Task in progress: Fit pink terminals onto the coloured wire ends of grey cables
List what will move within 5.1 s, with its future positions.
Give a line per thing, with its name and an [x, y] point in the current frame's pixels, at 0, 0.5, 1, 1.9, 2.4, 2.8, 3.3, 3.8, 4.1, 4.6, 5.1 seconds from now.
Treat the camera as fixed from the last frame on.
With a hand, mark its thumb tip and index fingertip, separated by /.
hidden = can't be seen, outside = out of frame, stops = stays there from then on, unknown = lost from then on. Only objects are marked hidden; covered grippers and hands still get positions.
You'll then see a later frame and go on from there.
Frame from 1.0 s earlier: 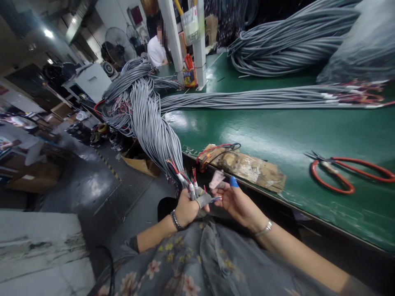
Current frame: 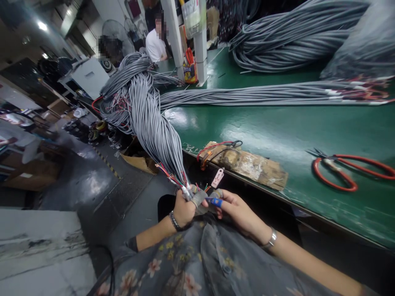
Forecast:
left hand: [207, 191]/[204, 201] [213, 195]/[207, 210] [207, 190]/[205, 203] [210, 189]/[209, 201] [213, 192]/[208, 205] [211, 188]/[209, 202] [213, 187]/[210, 200] [207, 190]/[206, 202] [209, 186]/[207, 199] [211, 187]/[208, 198] [207, 191]/[204, 202]
right hand: [210, 199]/[212, 204] [207, 195]/[208, 196] [210, 194]/[212, 198] [225, 173]/[211, 184] [226, 168]/[211, 177] [224, 173]/[215, 179] [225, 172]/[212, 175] [228, 171]/[214, 176] [225, 172]/[214, 179] [224, 171]/[213, 173] [221, 185]/[209, 191]

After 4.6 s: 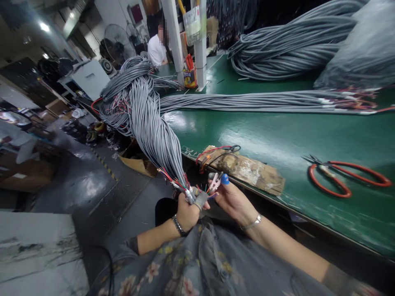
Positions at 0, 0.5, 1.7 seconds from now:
left hand: [209, 191]/[206, 202] [206, 196]/[202, 206] [214, 209]/[208, 215]
right hand: [223, 176]/[211, 177] [219, 189]/[207, 195] [205, 201]/[208, 203]

